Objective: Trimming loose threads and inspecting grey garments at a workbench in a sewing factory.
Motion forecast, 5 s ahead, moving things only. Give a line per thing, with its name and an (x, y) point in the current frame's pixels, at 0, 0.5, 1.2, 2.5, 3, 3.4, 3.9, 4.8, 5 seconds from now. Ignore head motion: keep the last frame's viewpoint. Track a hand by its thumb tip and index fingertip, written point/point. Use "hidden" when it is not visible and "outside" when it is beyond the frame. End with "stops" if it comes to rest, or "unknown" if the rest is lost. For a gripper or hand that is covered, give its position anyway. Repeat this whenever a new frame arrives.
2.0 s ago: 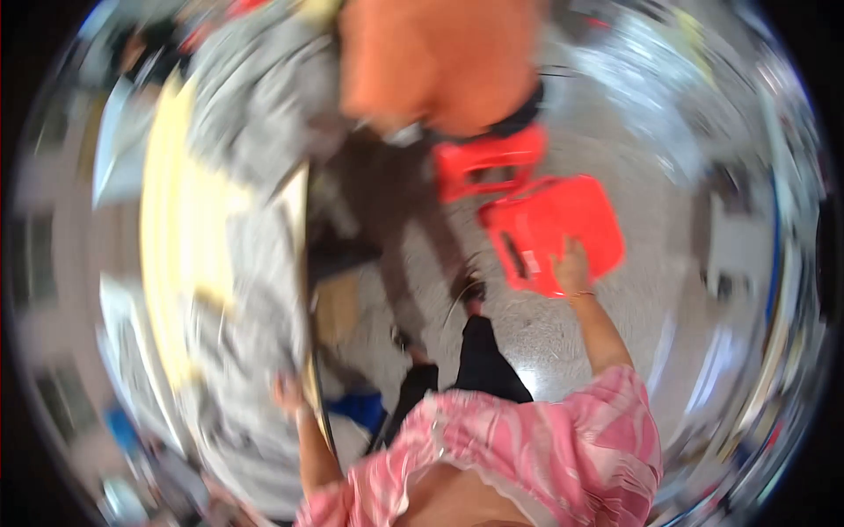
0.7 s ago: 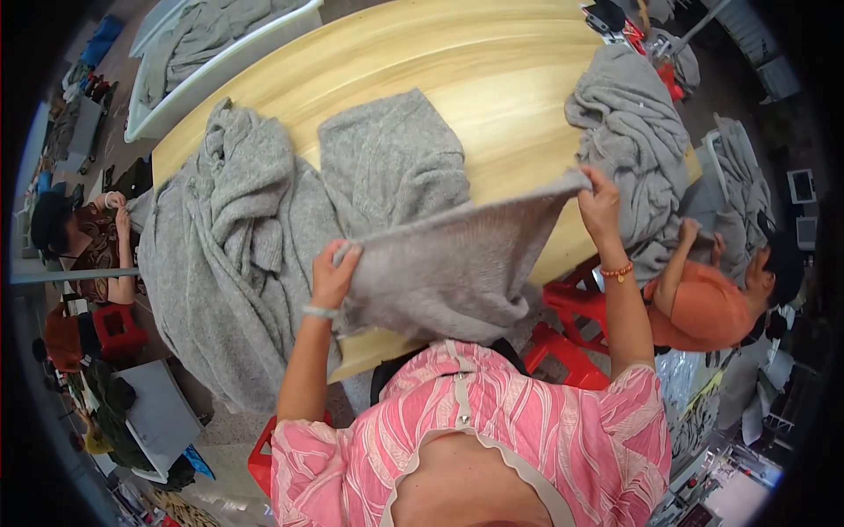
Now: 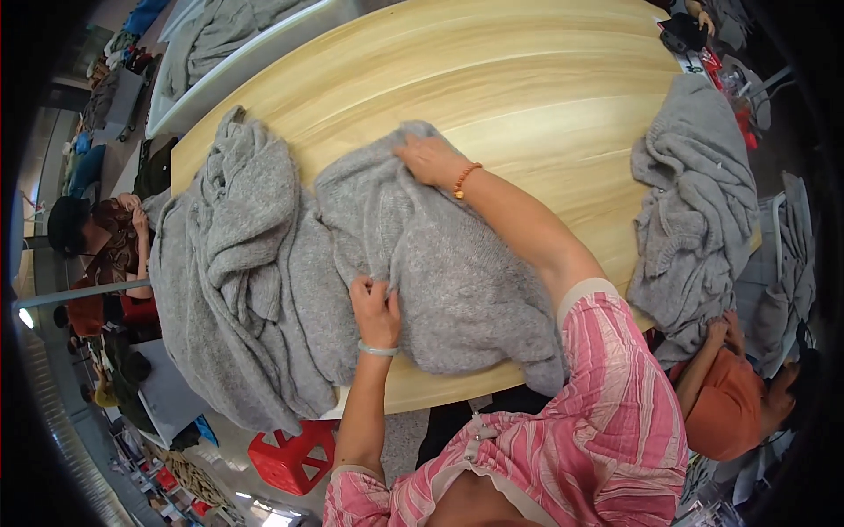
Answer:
grey knit cardigan: (435, 263) (456, 274) (400, 474) (483, 331) (478, 319) (483, 314) (461, 336) (474, 321) (519, 311)
left hand: (393, 294)/(386, 286) (423, 268)/(417, 260) unknown
right hand: (412, 162)/(402, 158) (514, 222)/(492, 206) (716, 175)/(722, 121) (417, 379)/(416, 367) (404, 381)/(405, 370) (414, 371)/(412, 359) (423, 393)/(413, 387) (422, 400)/(430, 354) (398, 394)/(391, 378)

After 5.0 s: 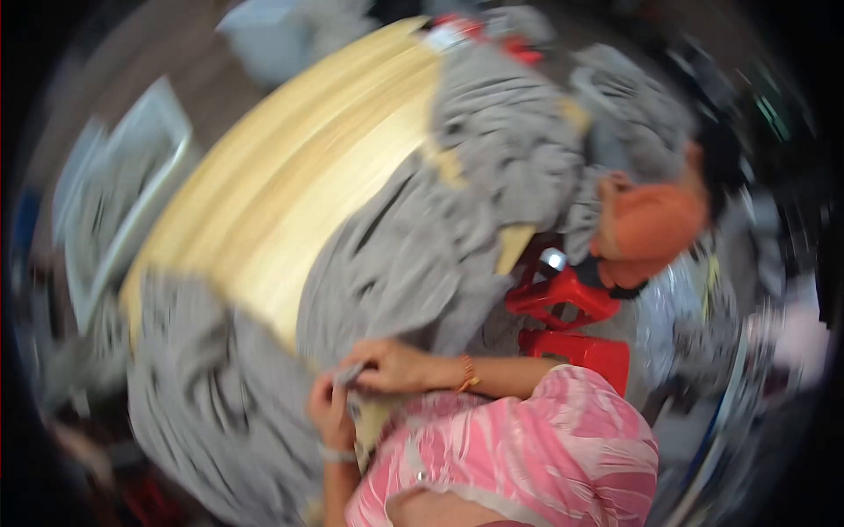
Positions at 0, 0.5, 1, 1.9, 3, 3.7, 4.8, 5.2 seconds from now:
grey knit cardigan: (396, 270) (423, 273) (402, 271) (421, 272) (429, 275) (431, 279) (412, 277) (413, 290)
left hand: (342, 380)/(344, 378) (341, 377)/(345, 383) (322, 357)/(321, 355) (384, 367)/(380, 359) (352, 367)/(356, 355) (361, 366)/(363, 367) stops
right hand: (357, 383)/(343, 373) (359, 376)/(358, 365) (375, 382)/(379, 369) (386, 373)/(380, 363) (379, 374)/(374, 361) (376, 379)/(375, 367) (386, 364)/(383, 360) (386, 365)/(383, 362)

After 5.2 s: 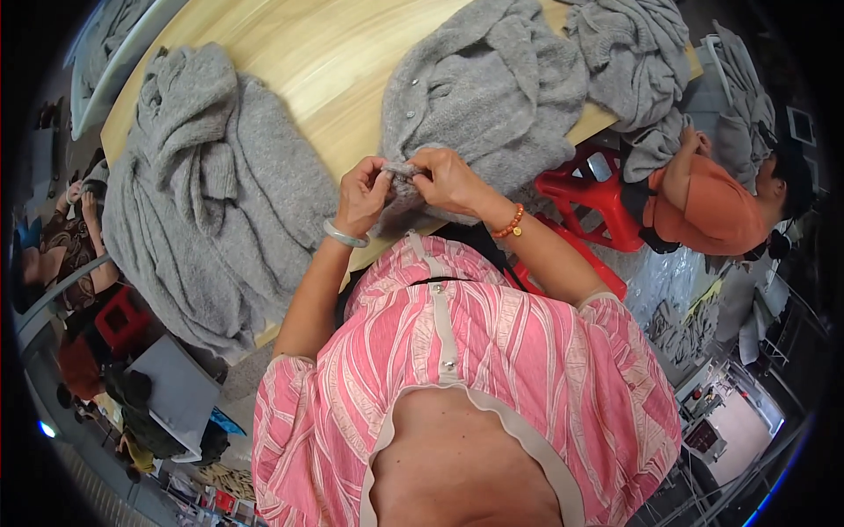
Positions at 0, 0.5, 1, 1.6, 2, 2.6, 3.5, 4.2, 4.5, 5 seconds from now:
grey knit cardigan: (481, 105) (478, 107) (476, 100) (480, 107) (478, 105) (474, 109) (476, 102) (489, 99) (492, 91) (482, 92)
left hand: (388, 171)/(390, 167) (378, 172)/(384, 172) (405, 169)/(399, 155) (404, 183)/(404, 182) (397, 176)/(396, 169) (397, 189)/(397, 186) (376, 183)/(376, 174) (374, 173)/(379, 176) (375, 173)/(382, 177) (378, 178)/(387, 175)
right hand: (417, 176)/(413, 172) (396, 180)/(399, 186) (413, 171)/(416, 181) (409, 161)/(414, 172) (407, 163)/(412, 171) (401, 176)/(405, 179) (402, 202)/(399, 196) (384, 190)/(383, 179) (390, 187)/(392, 181) (394, 193)/(396, 179)

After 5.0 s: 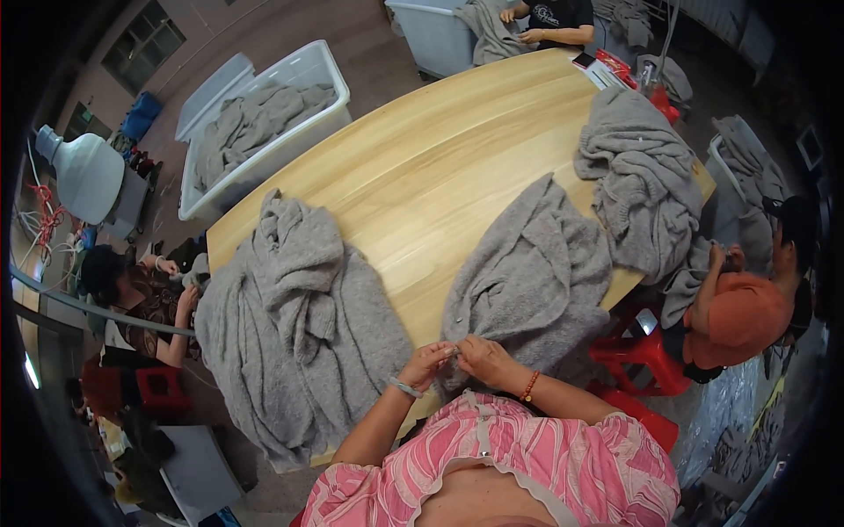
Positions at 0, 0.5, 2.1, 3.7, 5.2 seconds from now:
grey knit cardigan: (530, 279) (532, 284) (524, 297) (531, 289) (514, 291)
left hand: (449, 349)/(456, 347) (453, 359)/(454, 351) (448, 356)/(449, 356) (455, 363)/(458, 354) (288, 392)/(339, 395)
right hand: (461, 361)/(463, 351) (463, 364)/(468, 356) (460, 360)/(468, 363) (461, 366)/(463, 362) (481, 359)/(481, 352)

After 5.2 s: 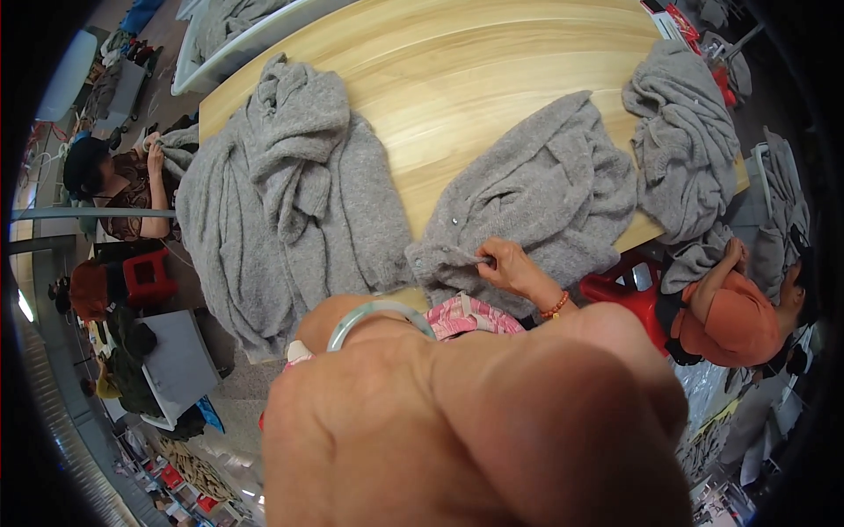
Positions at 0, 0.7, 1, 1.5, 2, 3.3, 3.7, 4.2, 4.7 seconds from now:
grey knit cardigan: (534, 200) (545, 205) (540, 199) (543, 192) (546, 205) (549, 210) (547, 200) (546, 209) (544, 207)
left hand: (249, 299)/(322, 305) (473, 176)/(483, 181) (450, 220)/(451, 215) (462, 222)/(461, 227) (468, 230)/(470, 235) (481, 248)/(480, 242) (462, 240)/(463, 238) (460, 250)/(462, 250) (453, 261)/(450, 259)
right hand: (483, 264)/(484, 256) (482, 265)/(481, 258) (477, 268)/(478, 261) (471, 255)/(472, 245) (480, 240)/(478, 227) (498, 252)/(497, 249) (486, 247)/(483, 241) (481, 254)/(481, 248) (478, 263)/(483, 257)

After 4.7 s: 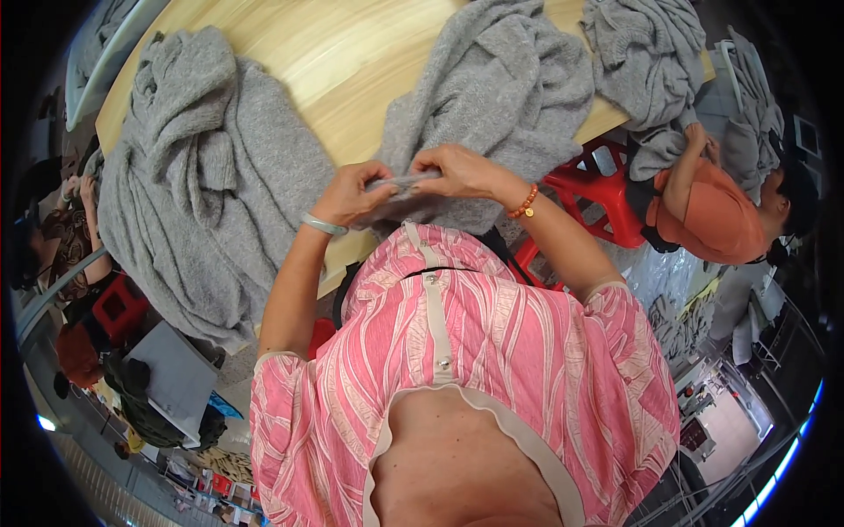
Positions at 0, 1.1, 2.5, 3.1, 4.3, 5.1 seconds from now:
left hand: (391, 189)/(388, 187) (416, 176)/(410, 176) (381, 138)/(381, 134) (394, 140)/(395, 145) (405, 159)/(406, 157) unknown
right hand: (421, 184)/(425, 175) (416, 165)/(421, 164) (410, 175)/(410, 166) (412, 159)/(412, 148) (422, 166)/(423, 155) (427, 155)/(425, 151)

